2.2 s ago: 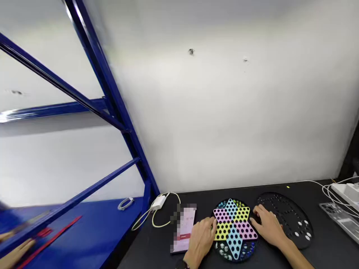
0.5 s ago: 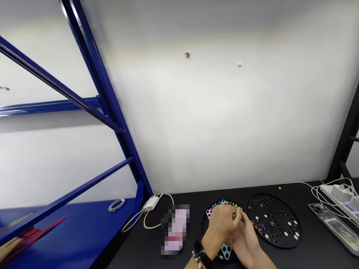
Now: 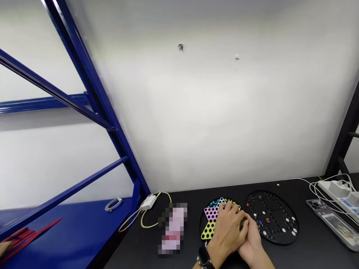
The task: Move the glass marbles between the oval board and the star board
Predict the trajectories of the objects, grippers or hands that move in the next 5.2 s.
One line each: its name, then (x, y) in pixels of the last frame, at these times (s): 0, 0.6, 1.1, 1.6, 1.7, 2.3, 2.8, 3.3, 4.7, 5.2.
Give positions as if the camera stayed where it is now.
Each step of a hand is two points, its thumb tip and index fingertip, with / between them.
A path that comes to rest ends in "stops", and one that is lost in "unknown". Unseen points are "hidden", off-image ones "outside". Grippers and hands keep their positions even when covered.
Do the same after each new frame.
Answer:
star-shaped Chinese checkers board: (221, 227) (224, 226) (223, 227) (224, 228) (224, 231) (223, 236) (223, 236) (224, 233) stops
left hand: (246, 220)/(245, 221) (211, 206)/(215, 204) (218, 208)/(219, 200) (217, 203)/(215, 207) (216, 206)/(212, 214) (216, 196)/(217, 209) (232, 213)/(232, 205) (229, 221)/(217, 205) (205, 208)/(205, 220) (243, 225)/(239, 222)
right hand: (242, 209)/(236, 217) (253, 199)/(256, 208) (248, 206)/(248, 203) (245, 209)/(245, 210) (246, 209)/(245, 210) (243, 200)/(239, 206) (247, 199)/(251, 209) (244, 211)/(245, 207) (229, 222)/(226, 210) (234, 212)/(230, 217)

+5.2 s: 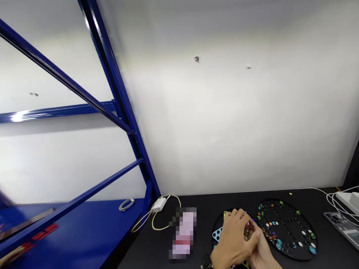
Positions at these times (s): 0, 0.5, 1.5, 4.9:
star-shaped Chinese checkers board: (236, 241) (240, 238) (237, 242) (245, 245)
left hand: (256, 233)/(252, 230) (247, 247)/(241, 222) (228, 224)/(228, 221) unknown
right hand: (247, 219)/(242, 224) (272, 214)/(274, 218) (236, 248)/(235, 220) (278, 225)/(284, 244)

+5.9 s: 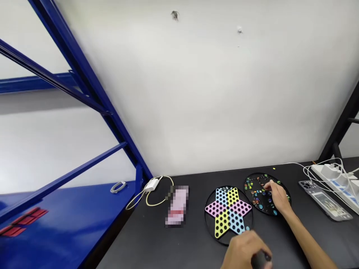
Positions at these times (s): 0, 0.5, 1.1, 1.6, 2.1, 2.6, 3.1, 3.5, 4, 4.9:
star-shaped Chinese checkers board: (228, 213) (228, 212) (227, 212) (227, 212) (226, 213) (226, 212) (226, 212) (226, 211) (221, 198) (222, 199)
left hand: (271, 258)/(270, 249) (237, 192)/(241, 189) (216, 195)/(216, 189) (216, 193)/(216, 196) (215, 190)/(211, 200) (228, 183)/(227, 197) (262, 215)/(265, 201) (234, 243)/(230, 202) (225, 236)/(225, 209) (219, 231)/(223, 209)
right hand: (270, 180)/(266, 190) (251, 198)/(251, 198) (243, 201)/(243, 193) (244, 202)/(244, 198) (244, 204)/(244, 201) (240, 190)/(233, 200) (250, 187)/(248, 195) (259, 189)/(258, 190) (235, 234)/(227, 207) (274, 193)/(270, 189)

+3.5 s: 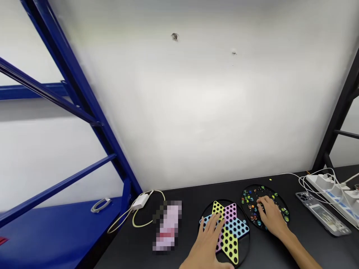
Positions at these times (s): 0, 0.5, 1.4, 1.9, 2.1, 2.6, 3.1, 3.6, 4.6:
star-shaped Chinese checkers board: (224, 229) (219, 213) stops
left hand: (234, 268)/(228, 219) (223, 259)/(222, 227) (217, 253)/(220, 227) (215, 252)/(220, 226) (216, 253)/(220, 227) stops
right hand: (258, 202)/(257, 204) (234, 257)/(225, 224) (274, 207)/(269, 202) (281, 226)/(277, 222) (282, 208)/(278, 207) (276, 207)/(274, 207) (270, 220)/(268, 219) (268, 207)/(262, 204) (266, 207)/(267, 210)

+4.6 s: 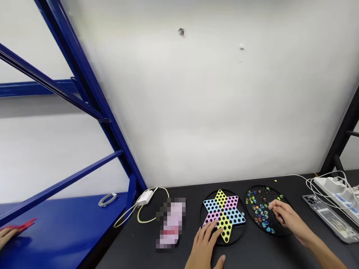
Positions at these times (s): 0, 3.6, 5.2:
handful of dark blue glass marbles: hidden (277, 204) (240, 199)
left hand: (219, 254)/(223, 229) (218, 251)/(223, 228) (223, 246)/(222, 229)
right hand: (271, 208)/(272, 212) (269, 194)/(272, 206) (234, 185)/(243, 198)

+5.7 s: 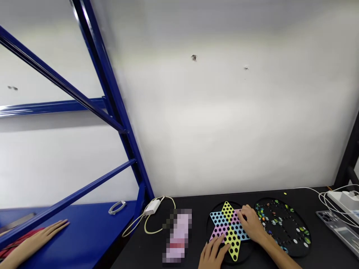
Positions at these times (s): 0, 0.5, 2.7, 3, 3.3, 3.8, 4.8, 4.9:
right hand: (237, 210)/(243, 223) (278, 218)/(274, 210) (267, 204)/(269, 214) (263, 225)/(263, 227) (264, 205)/(266, 214) (270, 214)/(269, 217) (260, 216)/(259, 220) (258, 207)/(261, 215)

